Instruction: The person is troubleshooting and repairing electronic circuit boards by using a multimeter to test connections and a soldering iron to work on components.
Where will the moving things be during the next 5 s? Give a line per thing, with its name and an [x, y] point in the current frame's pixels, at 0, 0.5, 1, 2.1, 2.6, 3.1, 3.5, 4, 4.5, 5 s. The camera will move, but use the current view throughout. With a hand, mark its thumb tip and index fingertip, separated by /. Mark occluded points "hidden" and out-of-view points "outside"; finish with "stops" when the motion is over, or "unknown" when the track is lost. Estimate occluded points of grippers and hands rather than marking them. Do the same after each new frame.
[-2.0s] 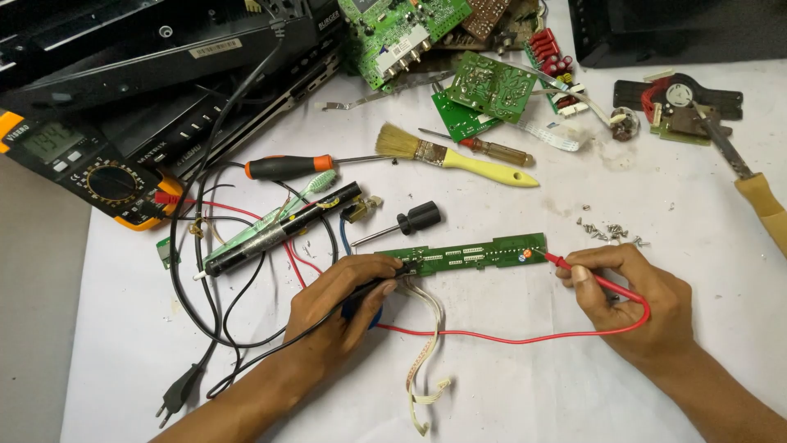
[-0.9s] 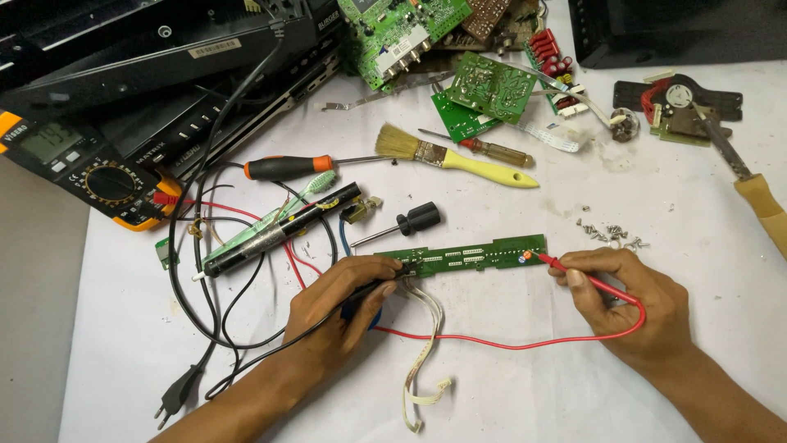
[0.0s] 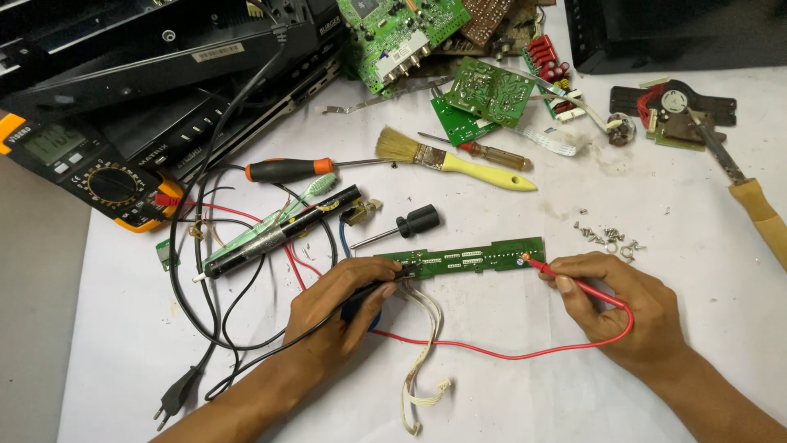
red multimeter probe: [573, 282] [572, 282] [567, 280] [557, 282] [557, 281] [557, 283] [521, 290] [528, 284] [539, 282] [542, 271]
right hand: [562, 278]/[562, 269] [562, 277]/[561, 270] [557, 278]/[556, 267] [542, 280]/[543, 269] [544, 283]/[545, 268] [548, 284]/[546, 269] [509, 285]/[513, 276] [508, 275]/[517, 269] [519, 270]/[532, 268] [524, 275]/[533, 258]

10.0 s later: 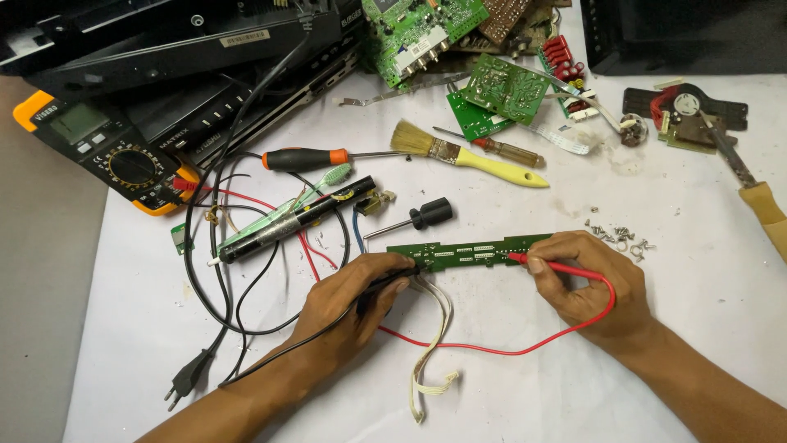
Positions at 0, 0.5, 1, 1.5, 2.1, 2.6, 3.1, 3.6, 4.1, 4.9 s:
red multimeter probe: [553, 266] [552, 264] [549, 264] [550, 261] [545, 261] [542, 260] [531, 253] [532, 254] [545, 253] [533, 263]
right hand: [536, 258]/[538, 259] [532, 258]/[537, 258] [527, 262]/[531, 257] [529, 258]/[533, 254] [526, 259]/[529, 252] [523, 258]/[524, 252] [512, 256]/[508, 247] [513, 256]/[510, 249] [532, 248]/[530, 246] [515, 265]/[516, 254]

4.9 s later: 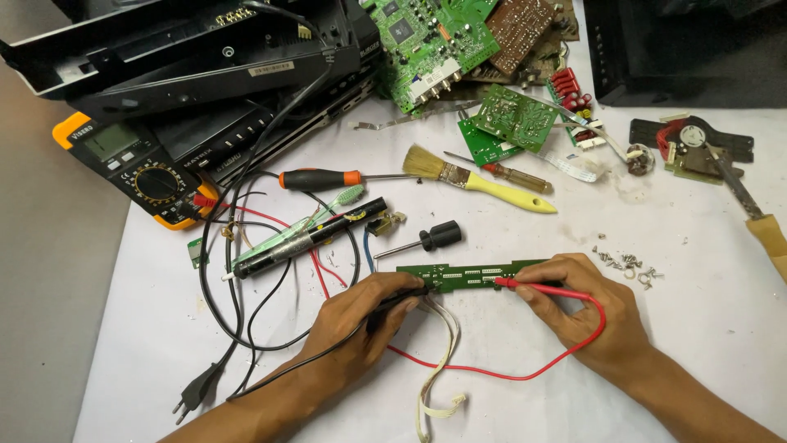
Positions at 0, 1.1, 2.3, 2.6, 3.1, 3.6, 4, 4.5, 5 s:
red multimeter probe: [540, 288] [549, 284] [524, 287] [536, 288] [535, 279] [526, 263] [521, 266] [525, 265] [517, 274]
right hand: [522, 290]/[524, 278] [531, 282]/[532, 282] [505, 293]/[502, 282] [520, 288]/[519, 286] [520, 278]/[522, 274] [507, 260]/[505, 267] [504, 266]/[503, 269] [509, 262]/[509, 269] [495, 281]/[496, 267]

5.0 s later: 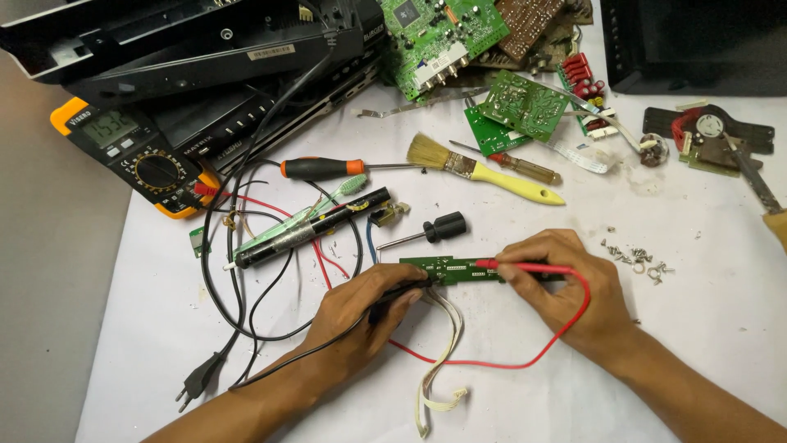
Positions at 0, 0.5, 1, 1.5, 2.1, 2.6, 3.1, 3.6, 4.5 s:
red multimeter probe: [523, 267] [500, 272] [529, 268] [527, 295] [528, 294] [527, 292] [525, 288] [535, 262] [542, 262]
black multimeter probe: [401, 289] [401, 290] [397, 292] [379, 290] [363, 281] [356, 266] [354, 265] [356, 267] [362, 264]
left hand: [413, 295]/[420, 275] [414, 295]/[419, 275] [414, 297]/[416, 276] [395, 293]/[402, 270] [372, 280]/[362, 243] [357, 262]/[346, 225] stops
right hand: [500, 274]/[502, 260] [485, 278]/[481, 267] [516, 265]/[512, 268] [509, 288]/[510, 286] [511, 288]/[511, 288] [512, 287]/[511, 286] [509, 282]/[509, 278] [526, 281]/[504, 264] [518, 273]/[510, 261]

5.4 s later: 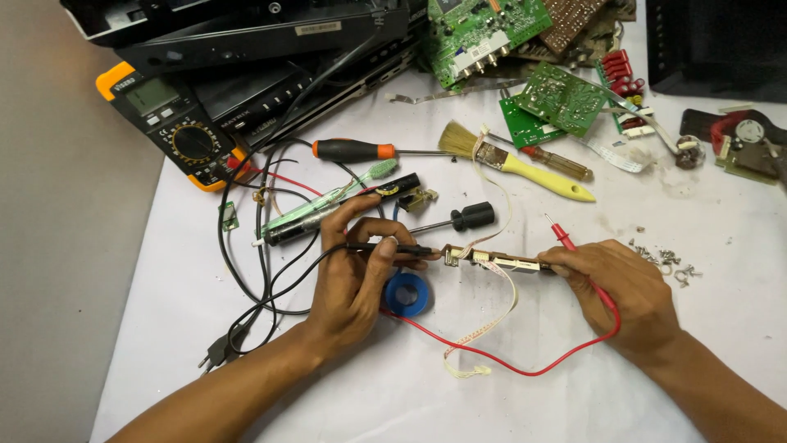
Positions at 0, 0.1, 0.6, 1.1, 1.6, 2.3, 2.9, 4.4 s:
long narrow green circuit board: [516, 262] [517, 261] [528, 253] [520, 258] [522, 241] [523, 249] [516, 255] [503, 250]
red multimeter probe: [578, 258] [578, 259] [591, 251] [585, 253] [595, 242] [586, 244] [574, 246] [554, 248]
black multimeter probe: [397, 249] [397, 250] [400, 255] [397, 268] [396, 273] [392, 255] [351, 251] [324, 268]
left hand: [387, 244]/[374, 205] [388, 245]/[375, 208] [393, 253]/[380, 212] [400, 263]/[388, 218] [404, 269]/[389, 217] [407, 266]/[417, 247] [342, 214]/[353, 202] unknown
right hand: [558, 265]/[549, 255] [561, 265]/[548, 255] [571, 258]/[563, 248] [555, 265]/[548, 249] [554, 263]/[559, 241] [543, 272]/[551, 247] [536, 277]/[541, 247] [536, 281]/[532, 259]

